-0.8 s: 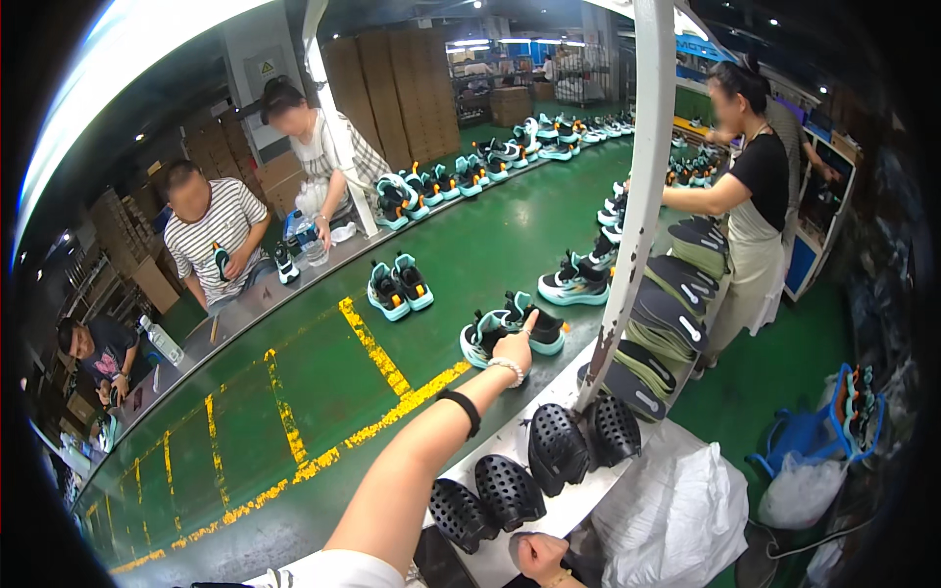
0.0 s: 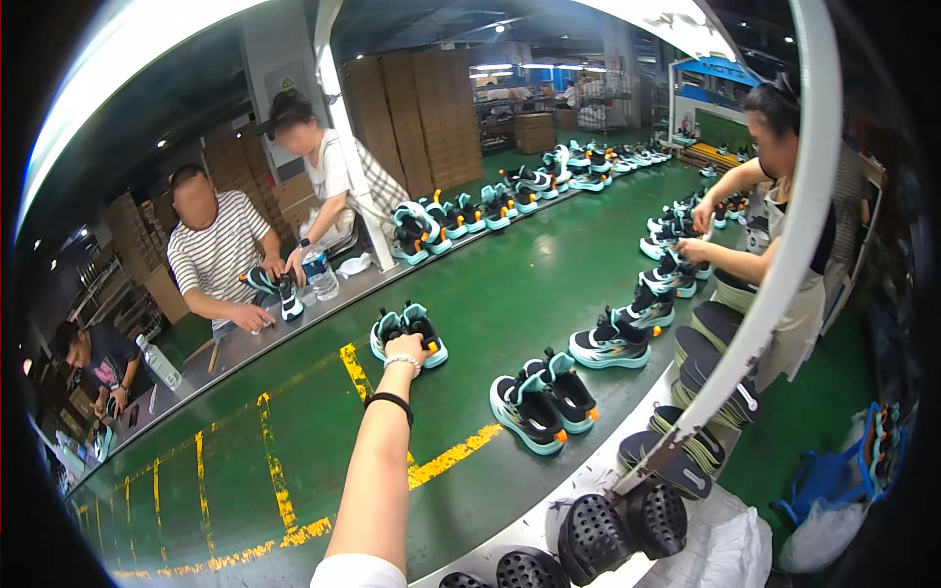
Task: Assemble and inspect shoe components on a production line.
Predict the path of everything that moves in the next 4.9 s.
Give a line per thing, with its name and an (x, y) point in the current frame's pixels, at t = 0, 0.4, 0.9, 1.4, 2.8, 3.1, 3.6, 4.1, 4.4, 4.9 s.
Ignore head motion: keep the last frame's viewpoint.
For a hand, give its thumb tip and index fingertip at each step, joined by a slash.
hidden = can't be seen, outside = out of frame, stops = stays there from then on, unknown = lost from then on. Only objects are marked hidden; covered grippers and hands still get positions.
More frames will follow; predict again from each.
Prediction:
pair of black and teal sneakers: (407, 337) (368, 348) (411, 350) (421, 327) (403, 331) stops
black and teal sneaker: (526, 413) (526, 413) (526, 413) (526, 413) (407, 503) (399, 486) (410, 468) (413, 508) (413, 528) (387, 529)
black perforated shoe insert: (595, 534) (595, 534) (595, 534) (595, 534) (595, 534) (595, 534) (595, 534) (608, 522) (626, 523) (625, 517)
left hand: (429, 352)/(418, 344) (389, 310)/(374, 307) (411, 393)/(387, 340) (447, 346)/(411, 314) (410, 506)/(403, 498) (406, 486)/(408, 479) (413, 457)/(415, 447) (424, 502)/(420, 493) (417, 516)/(415, 508) (407, 524)/(407, 520)
right hand: (447, 422)/(448, 421) (360, 328)/(356, 311) (458, 407)/(455, 380) (513, 494)/(519, 486) (607, 538)/(643, 530) (611, 537)/(648, 528) (617, 542)/(652, 533) (617, 530)/(655, 520) (627, 532)/(665, 521) (634, 547)/(679, 530)

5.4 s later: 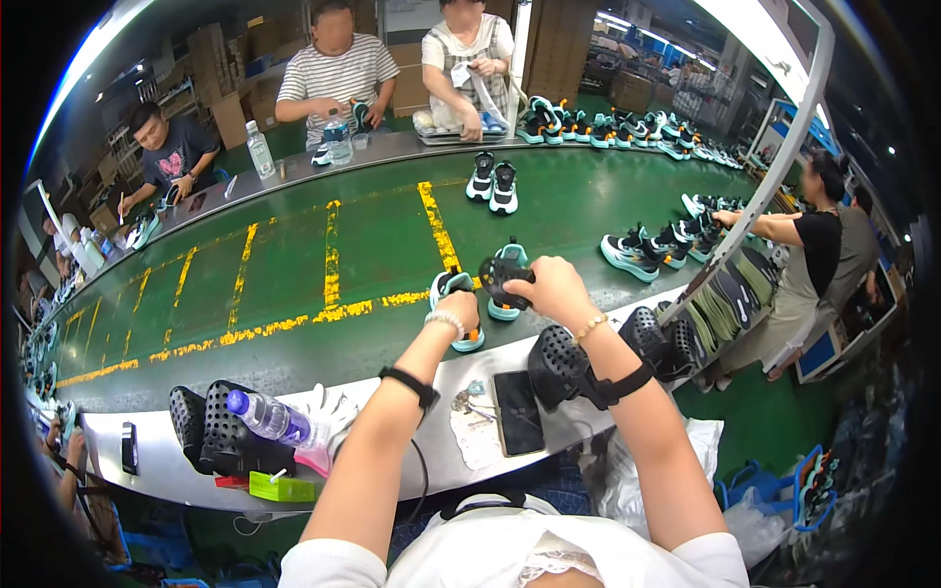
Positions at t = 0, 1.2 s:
left hand: (462, 313)/(459, 314) (443, 297)/(432, 307)
right hand: (503, 286)/(533, 288) (445, 312)/(452, 316)

